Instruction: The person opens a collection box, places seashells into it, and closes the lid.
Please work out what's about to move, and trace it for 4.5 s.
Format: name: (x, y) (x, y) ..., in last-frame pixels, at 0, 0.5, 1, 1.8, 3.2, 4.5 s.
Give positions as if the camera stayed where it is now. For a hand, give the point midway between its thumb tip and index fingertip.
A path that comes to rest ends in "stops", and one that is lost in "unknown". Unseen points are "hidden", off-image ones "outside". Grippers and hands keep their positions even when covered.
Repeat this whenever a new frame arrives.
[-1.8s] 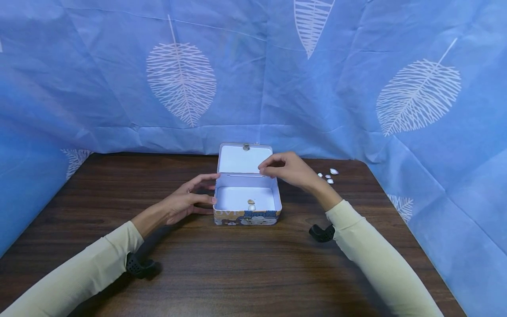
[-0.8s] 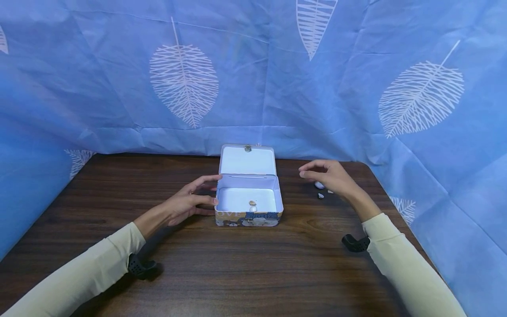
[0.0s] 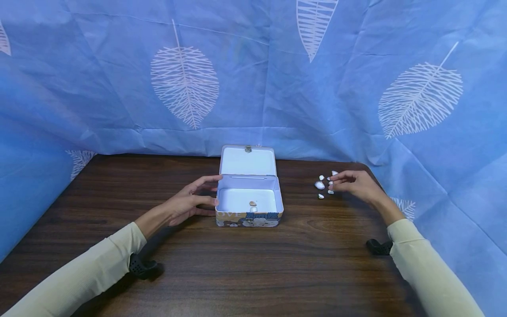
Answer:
small white seashell: (331, 192) (331, 192) (331, 192) (331, 187) (307, 170) (266, 172)
right hand: (336, 183) (337, 191) (337, 192) (337, 187) (314, 171) (272, 174)

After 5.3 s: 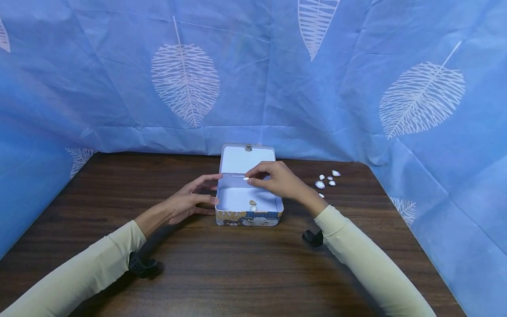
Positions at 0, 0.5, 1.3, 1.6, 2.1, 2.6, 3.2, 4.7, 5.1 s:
small white seashell: (246, 179) (246, 203) stops
right hand: (253, 179) (259, 179) (283, 176) (293, 177) (313, 181) (325, 189) (327, 196) (325, 197) (323, 190)

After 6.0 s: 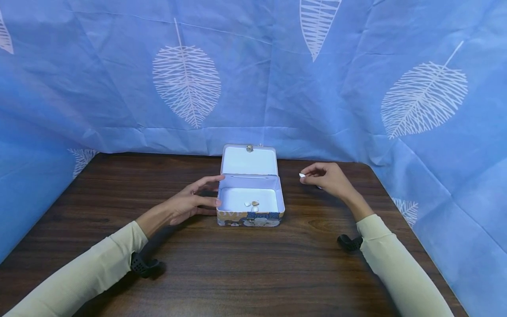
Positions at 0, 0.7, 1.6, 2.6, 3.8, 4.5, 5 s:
small white seashell: (302, 175) (287, 172) (264, 175) (255, 192) stops
right hand: (307, 177) (292, 174) (268, 177) (262, 183) (316, 177) (327, 185) (327, 186)

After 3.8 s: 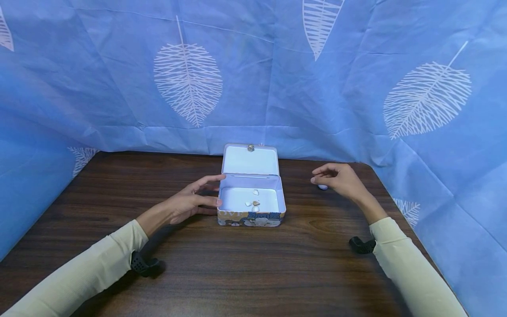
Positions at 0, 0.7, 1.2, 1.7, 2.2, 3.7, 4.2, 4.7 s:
large white seashell: (322, 186) (322, 186) (323, 185) (320, 185) (317, 182) (282, 174) (269, 177) (259, 180)
right hand: (318, 177) (328, 185) (328, 186) (326, 187) (322, 184) (288, 176) (275, 179) (265, 183)

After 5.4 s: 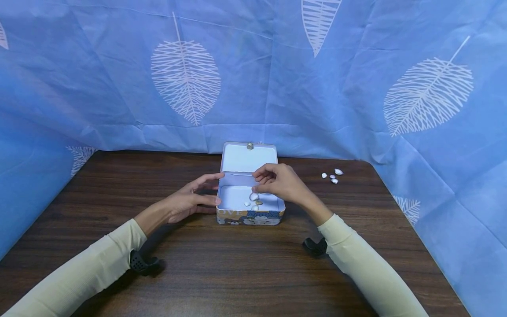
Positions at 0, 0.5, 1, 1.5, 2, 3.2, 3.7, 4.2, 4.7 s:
oval white seashell: (334, 180) (334, 180) (334, 180) (334, 180) (334, 180) (334, 180) (335, 181) (335, 180) (325, 175)
right hand: (259, 184) (268, 184) (285, 180) (306, 179) (328, 174) (342, 181) (341, 183) (340, 181) (331, 176)

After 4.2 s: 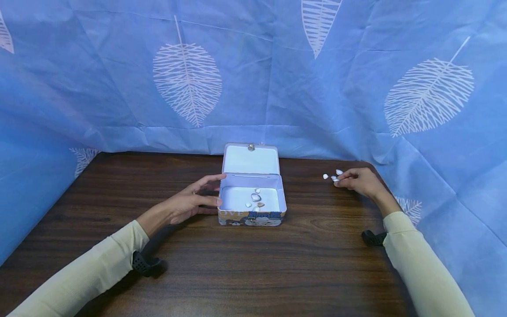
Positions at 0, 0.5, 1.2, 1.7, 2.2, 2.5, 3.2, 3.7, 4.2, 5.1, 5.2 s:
oval white seashell: (336, 180) (326, 176) (305, 172) (287, 175) (276, 175) (272, 177) (275, 203) stops
right hand: (341, 182) (332, 177) (311, 175) (294, 177) (282, 178) (278, 180) (280, 181) (293, 178) (315, 175) (336, 177) (334, 178)

